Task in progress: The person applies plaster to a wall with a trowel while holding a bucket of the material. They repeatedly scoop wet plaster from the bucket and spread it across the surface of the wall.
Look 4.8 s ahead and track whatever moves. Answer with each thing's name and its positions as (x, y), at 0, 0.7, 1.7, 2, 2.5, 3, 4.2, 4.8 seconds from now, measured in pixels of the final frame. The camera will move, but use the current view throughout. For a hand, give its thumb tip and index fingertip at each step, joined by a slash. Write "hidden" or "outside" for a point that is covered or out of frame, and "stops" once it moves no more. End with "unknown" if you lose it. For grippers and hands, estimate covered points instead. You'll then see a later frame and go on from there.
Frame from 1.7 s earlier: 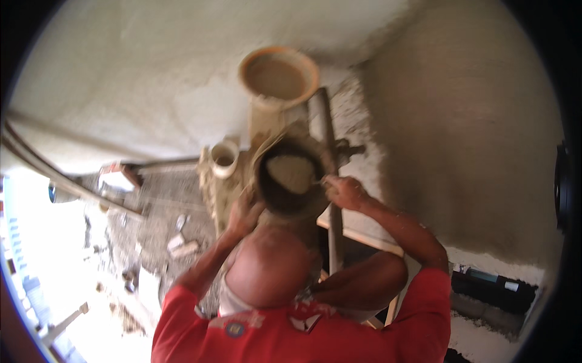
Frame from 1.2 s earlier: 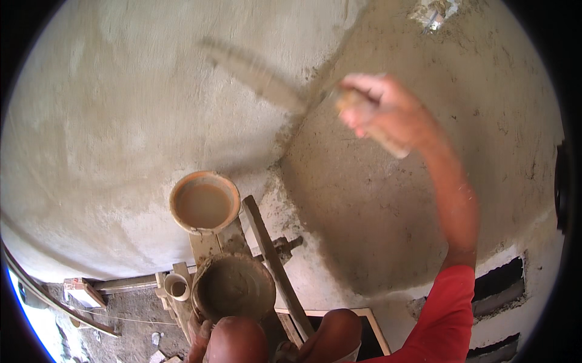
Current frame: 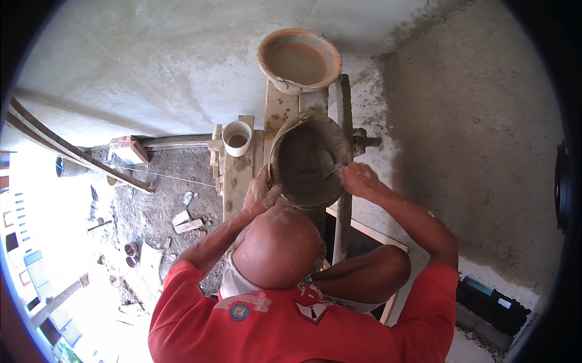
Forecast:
pointed trowel with wooden handle: (327, 166) (361, 101) (454, 52) (344, 151) (309, 171) (347, 147) (349, 180) (318, 208)
dark plaster-coated bucket: (309, 163) (304, 160) (295, 160) (311, 162) (310, 159) (298, 160) (306, 174) (321, 195)
left hand: (278, 186)/(274, 165) (265, 183)/(263, 169) (260, 180)/(259, 161) (272, 182)/(272, 162) (274, 182)/(274, 160) (264, 189)/(262, 176) (284, 195)/(287, 193) (292, 205)/(296, 199)
right hand: (344, 178)/(346, 173) (392, 136)/(397, 111) (484, 96)/(480, 79) (355, 164)/(360, 158) (331, 188)/(327, 175) (369, 182)/(374, 162) (372, 202)/(375, 194) (325, 227)/(325, 218)

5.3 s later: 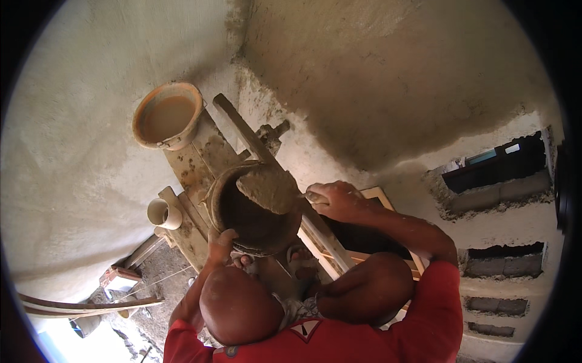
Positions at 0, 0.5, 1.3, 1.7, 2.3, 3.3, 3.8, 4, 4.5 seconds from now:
pointed trowel with wooden handle: (280, 191) (382, 110) (282, 201) (272, 221) (262, 203) (273, 194) (259, 209) (257, 195) (355, 95)
dark plaster-coated bucket: (255, 208) (251, 210) (262, 208) (262, 212) (241, 216) (248, 208) (246, 208) (241, 210) (248, 207)
left hand: (232, 233)/(234, 223) (233, 233)/(235, 227) (243, 229)/(240, 216) (243, 230)/(239, 220) (224, 243)/(225, 233) (230, 230)/(231, 221) (227, 232)/(224, 220) (221, 235)/(219, 223) (225, 234)/(224, 223)
right hand: (315, 207)/(309, 191) (409, 123)/(401, 106) (304, 211)/(297, 202) (293, 231)/(288, 218) (304, 219)/(302, 199) (297, 204)/(287, 194) (291, 218)/(284, 203) (296, 207)/(287, 189) (347, 113)/(352, 103)

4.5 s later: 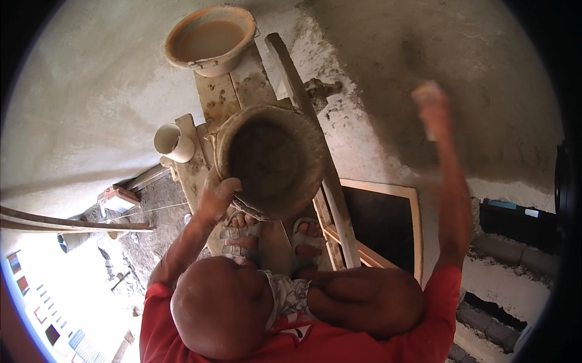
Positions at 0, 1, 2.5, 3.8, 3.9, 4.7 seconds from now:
pointed trowel with wooden handle: (421, 80) (291, 192) (338, 170) (367, 189) (400, 193) (339, 201)
dark plaster-coated bucket: (269, 162) (290, 171) (284, 179) (280, 177) (281, 176) (341, 188)
left hand: (234, 187)/(236, 174) (259, 184)/(264, 164) (250, 201)/(254, 177) (246, 200)/(249, 175) (246, 201)/(249, 175) (308, 198)/(317, 170)
right hand: (408, 95)/(414, 88) (317, 214)/(315, 197) (375, 199)/(372, 181) (399, 209)/(399, 198) (406, 201)/(407, 193) (352, 222)/(353, 207)

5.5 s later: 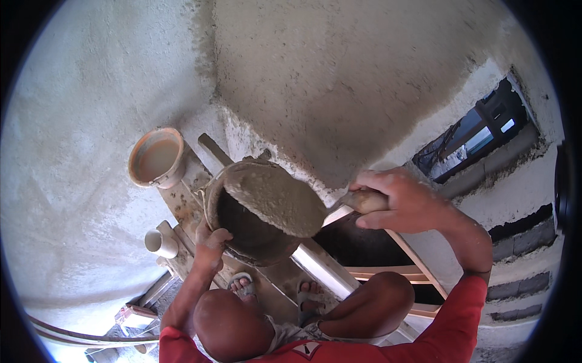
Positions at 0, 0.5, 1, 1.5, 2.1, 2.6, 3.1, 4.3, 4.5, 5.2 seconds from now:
pointed trowel with wooden handle: (300, 205) (420, 121) (322, 209) (296, 212) (290, 157) hidden hidden hidden hidden hidden
dark plaster-coated bucket: (256, 212) (253, 221) (300, 214) (287, 206) (253, 158) (139, 74) (74, 39) hidden hidden hidden
left hand: (228, 234)/(227, 212) (227, 240)/(225, 214) (276, 223)/(282, 195) (258, 218)/(259, 190) (218, 186)/(218, 155) (83, 141)/(101, 105) unknown
right hand: (362, 220)/(355, 190) (423, 133)/(424, 117) (341, 225)/(341, 223) (325, 229)/(324, 211) (333, 171)/(328, 149) unknown

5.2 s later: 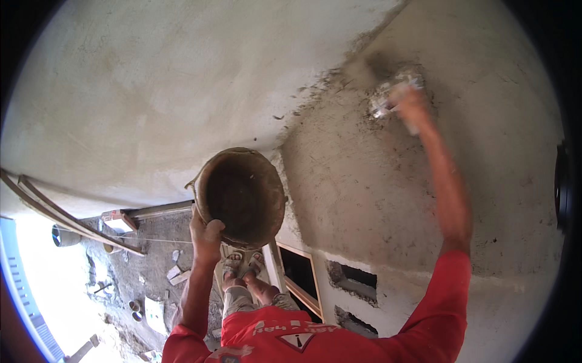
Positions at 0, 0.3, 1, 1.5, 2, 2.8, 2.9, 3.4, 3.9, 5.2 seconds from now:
pointed trowel with wooden handle: (389, 80) (353, 110) (301, 208) (307, 174) (346, 76) (337, 177) (335, 184) (321, 204) (365, 176) (342, 227)
dark plaster-coated bucket: (239, 198) (247, 202) (298, 188) (285, 171) (241, 173) (306, 192) (316, 195) (327, 200) (304, 185) (364, 221)
left hand: (214, 227)/(212, 204) (228, 225)/(223, 199) (273, 205)/(267, 170) (256, 197)/(256, 168) (215, 206)/(211, 177) (285, 209)/(279, 173) (290, 209)/(290, 170) (294, 212)/(298, 179) (268, 207)/(271, 178) (334, 228)/(345, 183)
right hand: (389, 98)/(390, 91) (378, 136)/(374, 116) (309, 221)/(306, 203) (339, 197)/(337, 177) (391, 108)/(373, 94) (351, 193)/(349, 182) (350, 202)/(346, 195) (345, 229)/(346, 209) (418, 216)/(415, 184) (350, 249)/(349, 228)

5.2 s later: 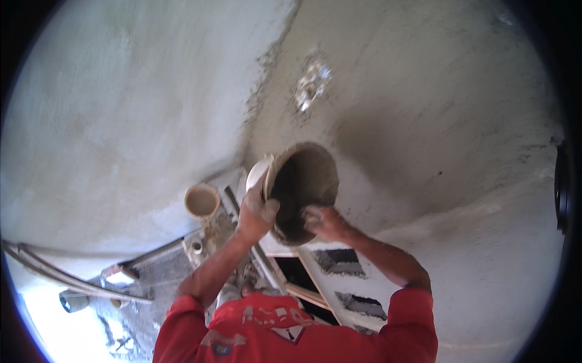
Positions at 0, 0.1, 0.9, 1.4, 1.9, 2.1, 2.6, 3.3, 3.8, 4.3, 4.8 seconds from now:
pointed trowel with wooden handle: (296, 209) (295, 198) (320, 51) (396, 116) (288, 166) (283, 185) (290, 199) (292, 150) (326, 1) (357, 125) (270, 176)
dark plaster-coated bucket: (298, 193) (296, 189) (242, 167) (247, 180) (273, 179) (279, 182) (284, 184) (266, 162) (228, 160) (248, 169) (264, 179)
left hand: (273, 204)/(274, 168) (267, 199)/(267, 167) (211, 195)/(211, 163) (219, 200)/(221, 170) (241, 196)/(247, 164) (242, 197)/(249, 167) (255, 198)/(253, 163) (232, 185)/(233, 159) (199, 188)/(198, 157) (221, 194)/(218, 167) (238, 207)/(235, 177)
right hand: (308, 226)/(304, 209) (314, 218)/(312, 201) (399, 100)/(374, 65) (410, 132)/(409, 115) (312, 189)/(303, 173) (319, 201)/(306, 185) (303, 211)/(299, 199) (325, 174)/(327, 152) (384, 33)/(368, 20) (380, 142)/(376, 125) (278, 194)/(277, 174)

